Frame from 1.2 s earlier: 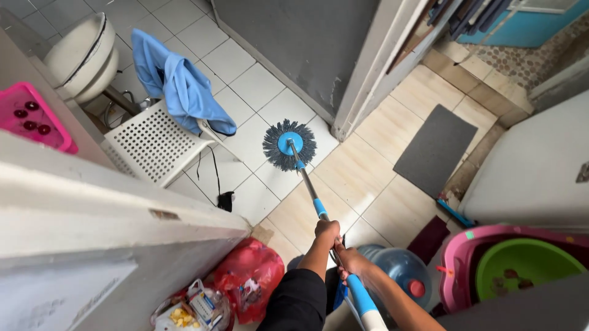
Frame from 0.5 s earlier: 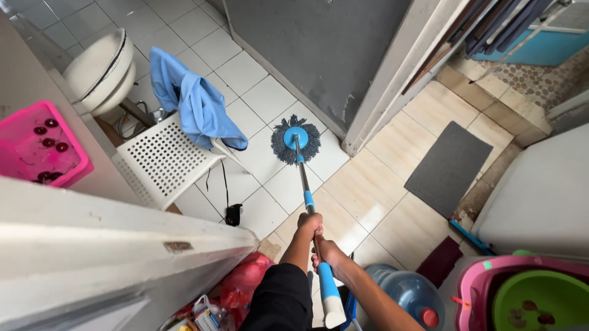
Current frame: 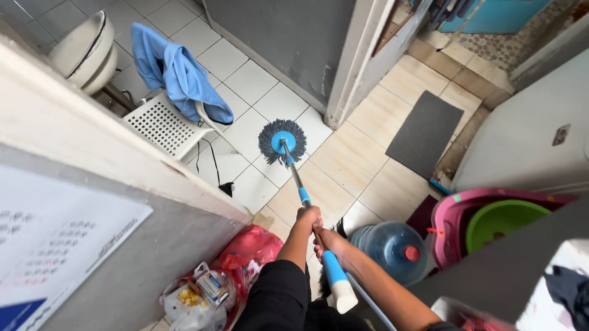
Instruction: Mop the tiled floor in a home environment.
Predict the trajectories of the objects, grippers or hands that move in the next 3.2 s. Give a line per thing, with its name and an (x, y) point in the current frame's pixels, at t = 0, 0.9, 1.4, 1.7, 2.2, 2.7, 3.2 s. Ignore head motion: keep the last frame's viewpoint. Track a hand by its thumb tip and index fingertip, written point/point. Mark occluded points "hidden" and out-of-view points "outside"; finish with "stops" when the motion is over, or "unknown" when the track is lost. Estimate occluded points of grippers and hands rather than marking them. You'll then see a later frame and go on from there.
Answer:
blue spin mop with metal handle: (303, 193) (339, 173) (368, 159) (390, 163) (456, 200) (510, 246) (488, 248)
left hand: (318, 213)/(318, 216) (358, 181)/(360, 183) (391, 174)/(396, 184) (408, 188)/(406, 164) (479, 218)/(479, 206) (522, 263)/(515, 251) (514, 268)/(521, 254)
right hand: (316, 221)/(315, 241) (393, 194)/(380, 196) (415, 171)/(411, 171) (441, 174)/(436, 177) (539, 203)/(523, 210) (562, 252)/outside (547, 263)/(576, 285)

